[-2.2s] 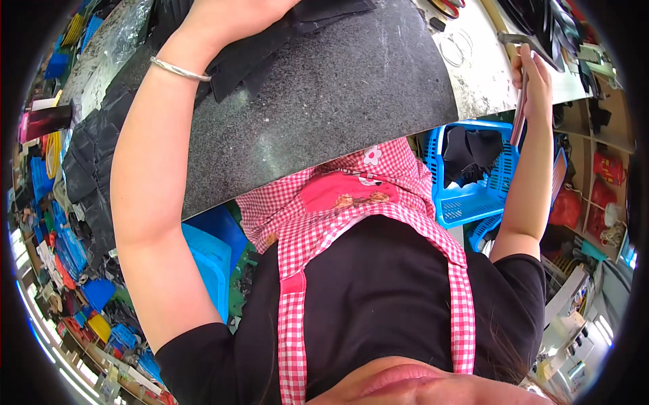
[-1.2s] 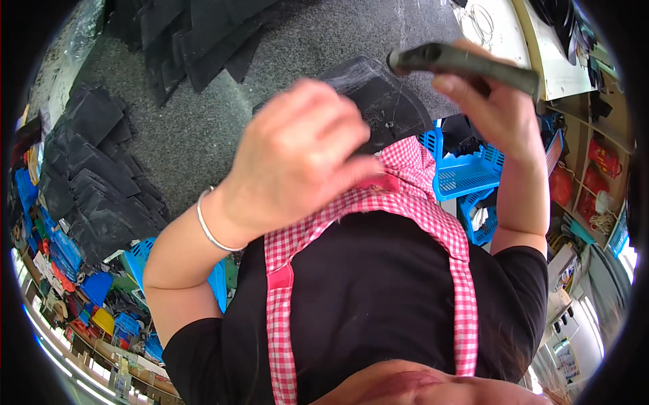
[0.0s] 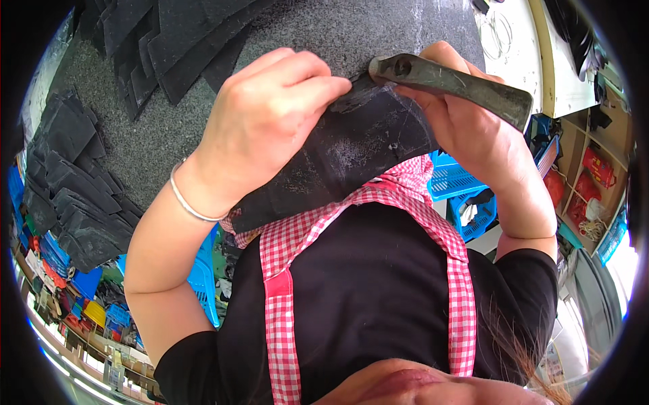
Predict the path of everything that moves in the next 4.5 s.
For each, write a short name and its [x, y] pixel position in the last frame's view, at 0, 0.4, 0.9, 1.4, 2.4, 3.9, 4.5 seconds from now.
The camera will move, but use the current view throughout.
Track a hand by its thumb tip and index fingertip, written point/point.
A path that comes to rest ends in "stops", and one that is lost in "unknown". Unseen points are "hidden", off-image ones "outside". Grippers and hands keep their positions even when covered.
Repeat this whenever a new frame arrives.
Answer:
metal cobbler's hammer: [451, 83] [420, 102] [420, 90] [402, 101] [389, 86] [325, 125] [293, 88]
black leather piece: [340, 150] [323, 168] [306, 171] [296, 175] [290, 178] [258, 203] [276, 169]
left hand: [319, 104]/[341, 82] [302, 111]/[316, 98] [290, 122]/[294, 107] [277, 126]/[283, 114] [274, 125]/[279, 111] [240, 166]/[235, 159] [336, 202]/[366, 177]
right hand: [409, 87]/[415, 74] [377, 98]/[391, 84] [369, 102]/[388, 84] [354, 107]/[363, 95] [341, 105]/[350, 88] [283, 135]/[286, 127] [277, 138]/[275, 114]

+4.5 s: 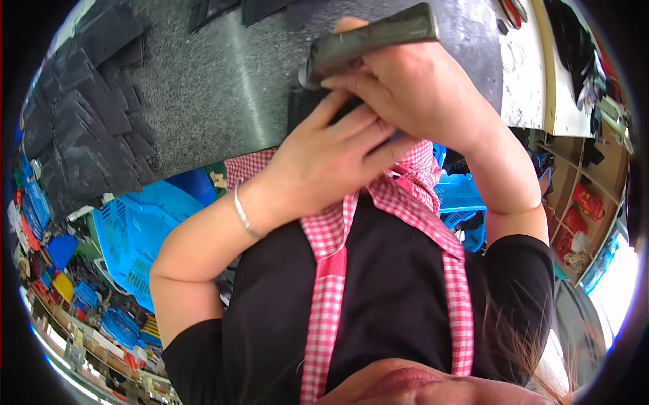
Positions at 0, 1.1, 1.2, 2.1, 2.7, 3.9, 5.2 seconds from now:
metal cobbler's hammer: [370, 38] outside outside [474, 62] [479, 49] [433, 72] [416, 62]
black leather piece: [330, 109] [380, 158] [380, 158] hidden hidden hidden hidden
black leather piece: hidden outside outside [390, 103] [398, 99] [351, 124] [335, 136]
right hand: [342, 77]/[344, 58] outside outside [440, 66]/[445, 55] [441, 58]/[447, 44] [388, 75]/[402, 64] [370, 77]/[385, 62]

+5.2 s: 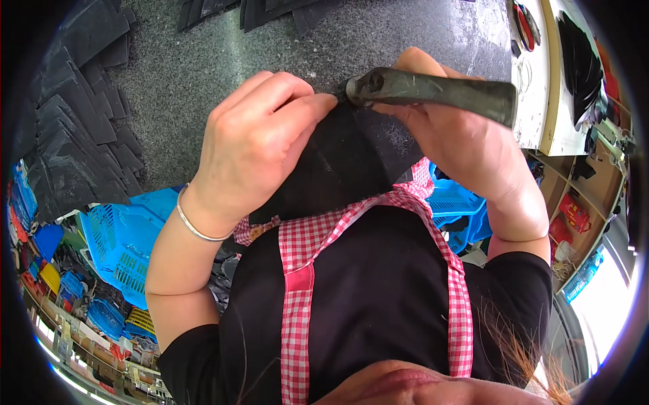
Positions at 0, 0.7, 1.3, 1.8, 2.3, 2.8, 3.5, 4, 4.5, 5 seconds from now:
metal cobbler's hammer: [433, 91] [428, 98] [425, 101] [433, 99] [436, 99] [423, 109] [409, 125] [366, 147] [350, 129] [531, 46]
black leather piece: [340, 162] [337, 165] [342, 162] [342, 161] [342, 160] [338, 165] [332, 168] [318, 180] [360, 185] [421, 163]
left hand: [312, 115]/[328, 100] [312, 114]/[319, 97] [312, 113]/[326, 85] [308, 110]/[326, 95] [307, 115]/[327, 101] [310, 119]/[321, 106] [287, 134]/[297, 120] [281, 166]/[287, 145] [322, 199]/[344, 177] [406, 73]/[435, 40]
right hand: [382, 101]/[400, 86] [375, 105]/[395, 93] [372, 105]/[396, 92] [376, 106]/[398, 93] [384, 109]/[400, 94] [381, 105]/[397, 90] [375, 114]/[383, 106] [348, 123]/[344, 116] [333, 131]/[333, 118] [484, 39]/[493, 28]

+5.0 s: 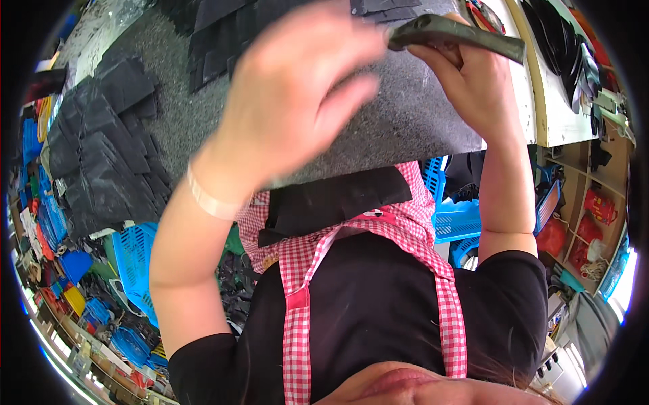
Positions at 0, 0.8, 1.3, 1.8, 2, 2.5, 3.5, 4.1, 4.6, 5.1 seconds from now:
metal cobbler's hammer: [458, 33] [438, 30] [430, 83] [424, 71] [411, 94] [394, 90] [371, 79] [359, 108] [332, 129] [307, 130]
black leather piece: hidden [355, 129] [352, 144] [345, 143] [340, 153] [331, 163] [315, 172] [306, 182] [295, 187] [307, 177]
left hand: [345, 101]/[364, 66] [352, 199]/[343, 147] [344, 94]/[351, 78] [322, 110]/[339, 90] [320, 112]/[331, 99] [309, 120]/[308, 106] [293, 137]/[298, 125] [281, 152]/[287, 135] [264, 172]/[265, 154] [307, 202]/[307, 186]
right hand: [413, 48]/[419, 35] [403, 57]/[407, 42] [398, 100]/[399, 85] [389, 85]/[397, 72] [379, 91]/[388, 83] [357, 106]/[371, 94] [338, 108]/[343, 93] [332, 122]/[334, 111] [315, 137]/[304, 127] [296, 148]/[293, 141]

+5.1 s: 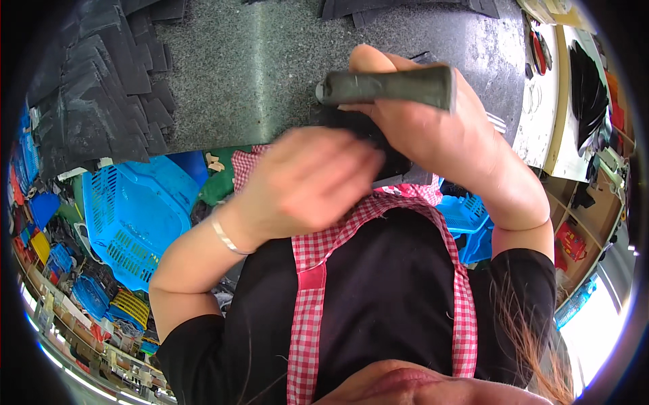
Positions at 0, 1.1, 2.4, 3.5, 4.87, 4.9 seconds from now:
metal cobbler's hammer: [387, 86] outside [505, 108] [482, 96] [444, 115] [445, 111]
black leather piece: [365, 137] [399, 163] [399, 163] hidden hidden hidden
black leather piece: hidden outside [412, 134] [392, 142] [369, 145] [368, 147]
left hand: [352, 164]/[361, 147] outside [431, 78]/[449, 71] [382, 86]/[395, 72] [349, 92]/[362, 80] [344, 95]/[359, 82]
right hand: [364, 100]/[369, 92] outside [475, 105]/[482, 95] [447, 91]/[465, 87] [420, 101]/[428, 92] [420, 100]/[427, 91]

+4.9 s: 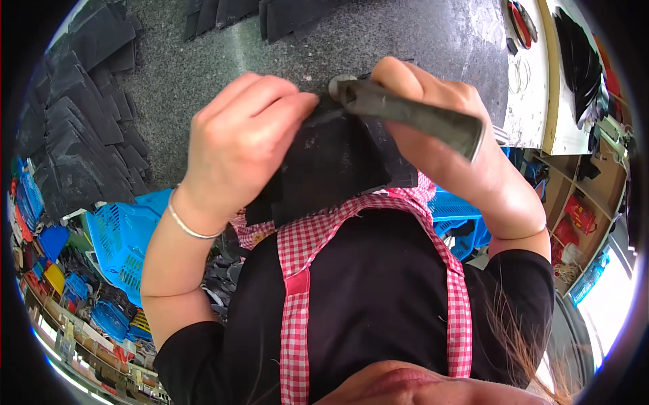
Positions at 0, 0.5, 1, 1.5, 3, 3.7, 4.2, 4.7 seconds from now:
metal cobbler's hammer: [408, 111] [367, 101] [335, 84] [498, 25] [492, 116] [492, 99] [467, 105] [472, 105]
black leather piece: [333, 162] [322, 167] [362, 172] [421, 178] [421, 178] [421, 178] hidden hidden
black leather piece: hidden hidden hidden outside [414, 140] [403, 141] [385, 154] [382, 152]
left hand: [298, 114]/[309, 99] [273, 131]/[275, 122] [339, 186]/[360, 159] [356, 160]/[379, 131] [405, 95]/[427, 70] [390, 94]/[409, 86] [367, 96]/[377, 80] [351, 99]/[371, 90]
right hand: [379, 104]/[382, 94] [339, 109]/[344, 101] [327, 116]/[330, 103] [444, 34]/[448, 16] [459, 113]/[463, 103] [456, 100]/[464, 94] [431, 101]/[448, 97] [430, 102]/[448, 98]

